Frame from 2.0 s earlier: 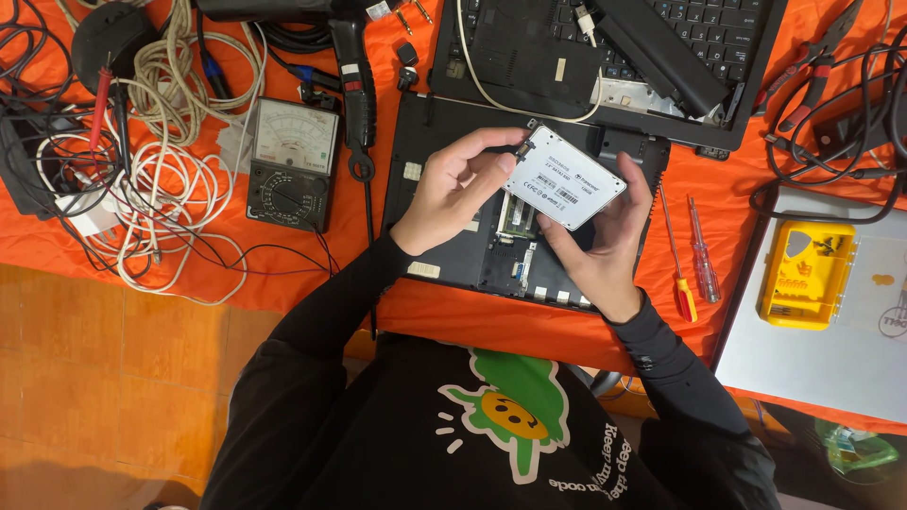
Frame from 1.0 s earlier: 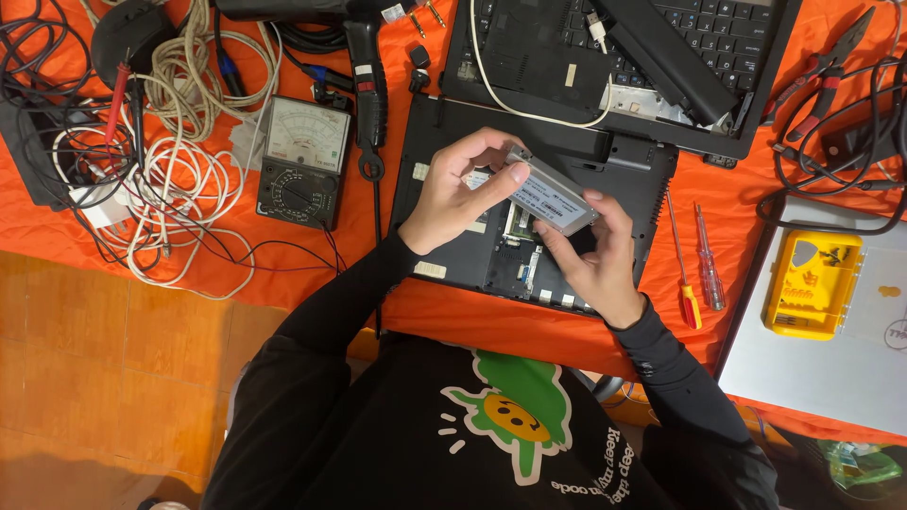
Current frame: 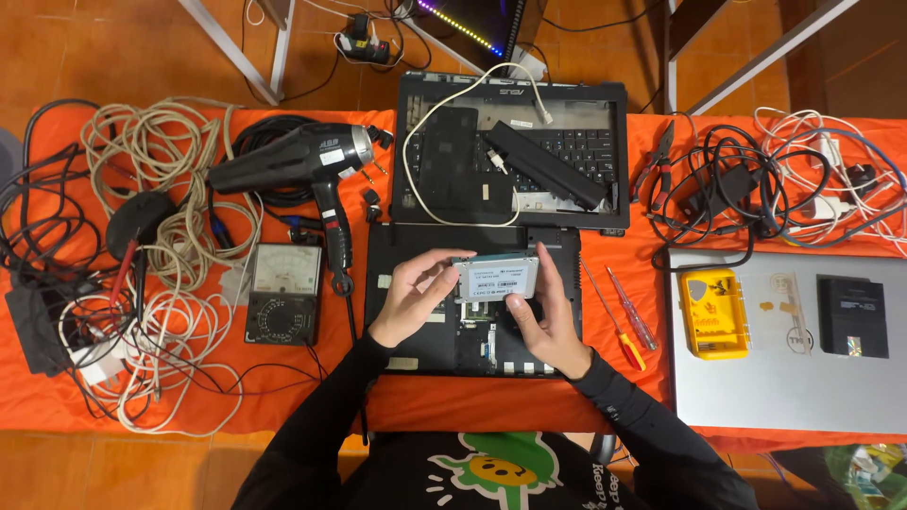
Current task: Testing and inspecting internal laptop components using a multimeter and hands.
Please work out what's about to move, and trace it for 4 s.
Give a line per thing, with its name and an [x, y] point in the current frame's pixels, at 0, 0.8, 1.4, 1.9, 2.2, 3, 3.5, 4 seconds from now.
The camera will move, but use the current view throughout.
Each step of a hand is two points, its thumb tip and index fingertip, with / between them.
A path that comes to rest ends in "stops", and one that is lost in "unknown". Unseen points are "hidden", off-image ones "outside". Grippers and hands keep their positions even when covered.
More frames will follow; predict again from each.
white-labelled 2.5-inch SSD: [500, 276] [494, 293] [500, 251] [518, 244] [517, 214] [502, 219] [498, 230] [505, 244]
red multimeter probe: [125, 268] [125, 268] [125, 268] [125, 268] [117, 262] [102, 252] [58, 239] [391, 245]
left hand: [457, 272]/[471, 257] [464, 332]/[493, 241] [489, 305]/[478, 199] [495, 291]/[496, 214] [466, 247]/[467, 209] [131, 255]/[97, 261] [84, 240]/[64, 255] [383, 230]/[367, 227]
right hand: [511, 298]/[542, 244] [513, 296]/[510, 247] [523, 254]/[514, 217] [536, 238]/[527, 226] [541, 219]/[545, 217] [529, 202]/[539, 207] [520, 214]/[529, 209] [519, 232]/[537, 205]

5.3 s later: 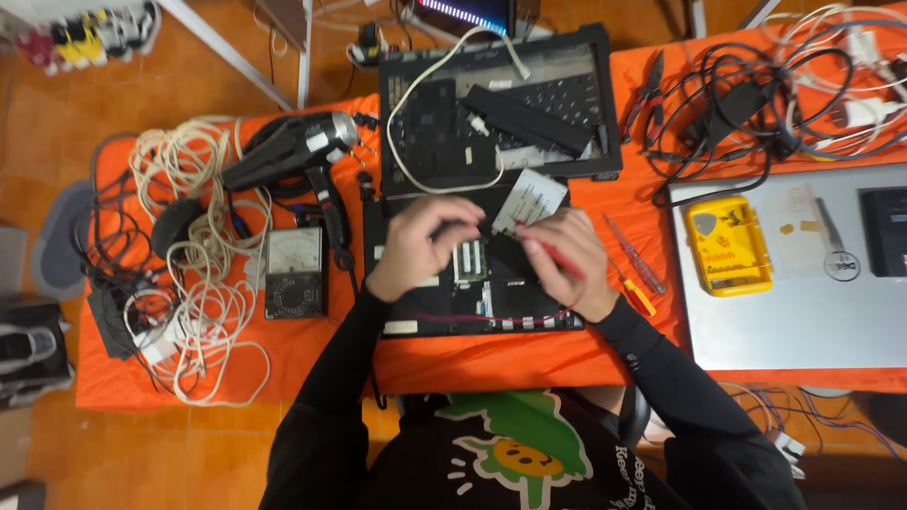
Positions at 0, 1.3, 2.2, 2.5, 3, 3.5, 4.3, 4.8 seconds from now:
red multimeter probe: [556, 255] [481, 291] [474, 307] [481, 308] [495, 312] [499, 317] [508, 336] [517, 329]
black multimeter probe: [456, 225] [494, 257] [496, 263] [495, 273] [501, 273] [502, 274] [502, 271] [505, 267]
left hand: [475, 231]/[470, 221] [499, 271]/[504, 249] [505, 284]/[505, 274] [505, 295]/[507, 281] [502, 286]/[510, 270] [505, 291]/[513, 270] [513, 290]/[515, 279] [517, 286]/[517, 277]
right hand: [525, 244]/[521, 233] [514, 304]/[515, 311] [510, 313]/[513, 320] [511, 316]/[511, 323] [512, 322]/[514, 327] [513, 325]/[517, 329] [518, 334]/[518, 336] [524, 326]/[525, 333]

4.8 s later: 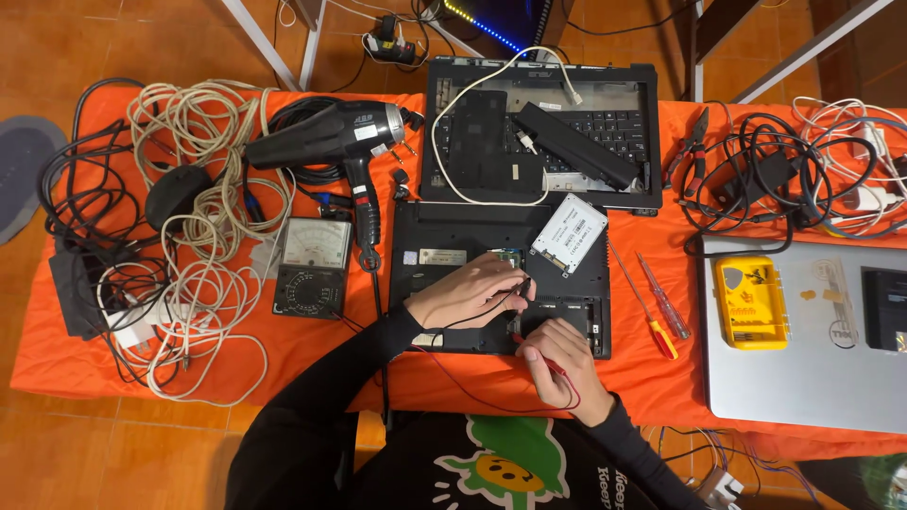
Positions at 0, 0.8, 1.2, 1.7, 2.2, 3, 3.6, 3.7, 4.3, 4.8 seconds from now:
right hand: [526, 347]/[525, 354] [524, 337]/[525, 347] [521, 336]/[524, 347] [519, 342]/[521, 351] [519, 338]/[519, 348] [519, 340]/[520, 349] [519, 328]/[517, 344] [520, 330]/[518, 344] [519, 344]/[523, 350] [519, 344]/[525, 351]

